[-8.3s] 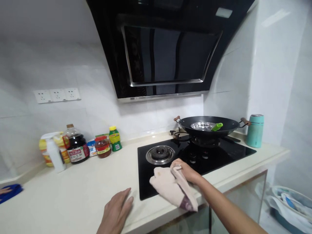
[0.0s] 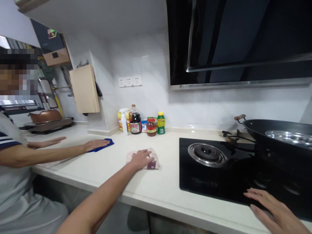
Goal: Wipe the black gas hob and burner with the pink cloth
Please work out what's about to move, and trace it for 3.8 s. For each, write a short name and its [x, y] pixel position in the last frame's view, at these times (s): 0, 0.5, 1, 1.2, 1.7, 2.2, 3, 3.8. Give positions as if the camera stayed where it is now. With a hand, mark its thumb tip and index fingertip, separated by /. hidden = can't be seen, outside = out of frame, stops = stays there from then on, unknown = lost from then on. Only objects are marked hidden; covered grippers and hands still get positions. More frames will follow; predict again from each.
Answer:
pink cloth with purple pattern: [148, 160] [121, 160] [160, 184] [160, 203] [105, 188] [120, 189] [206, 206] [176, 199]
left hand: [152, 159]/[150, 153] [130, 157]/[128, 154] [170, 184]/[168, 172] [164, 212]/[166, 189] [93, 198]/[107, 173] [122, 202]/[125, 180] [225, 228]/[228, 214] [157, 179]/[158, 174]
right hand: [252, 209]/[245, 196] [252, 209]/[244, 196] [253, 209]/[245, 194] [253, 208]/[244, 195] [253, 208]/[245, 196] [254, 208]/[247, 196] [210, 231]/[211, 201] [150, 202]/[151, 183]

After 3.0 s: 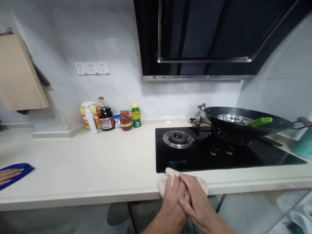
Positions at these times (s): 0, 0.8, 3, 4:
pink cloth with purple pattern: [178, 183] [154, 185] [251, 179] [236, 166]
left hand: [192, 194]/[193, 183] [133, 173]/[134, 168] unknown
right hand: [181, 200]/[181, 177] [128, 197]/[128, 179] [253, 187]/[247, 169] [228, 162]/[225, 156]

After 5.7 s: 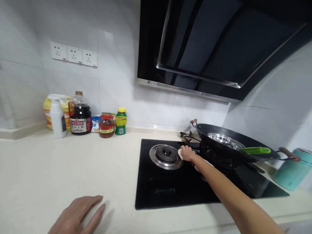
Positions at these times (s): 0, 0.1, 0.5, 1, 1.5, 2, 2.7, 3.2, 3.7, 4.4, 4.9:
pink cloth with purple pattern: [188, 157] [189, 160] [191, 178] [146, 193] [176, 168] [186, 158] [147, 195] [161, 206] [197, 198] [151, 203] [161, 192]
right hand: [179, 154]/[181, 150] [178, 156]/[180, 152] [167, 171]/[166, 166] [123, 205]/[119, 194] [174, 167]/[180, 159] [187, 158]/[186, 153] [145, 205]/[149, 188] [171, 219]/[167, 199] [200, 205]/[202, 201] [148, 189]/[146, 190] [165, 195]/[164, 176]

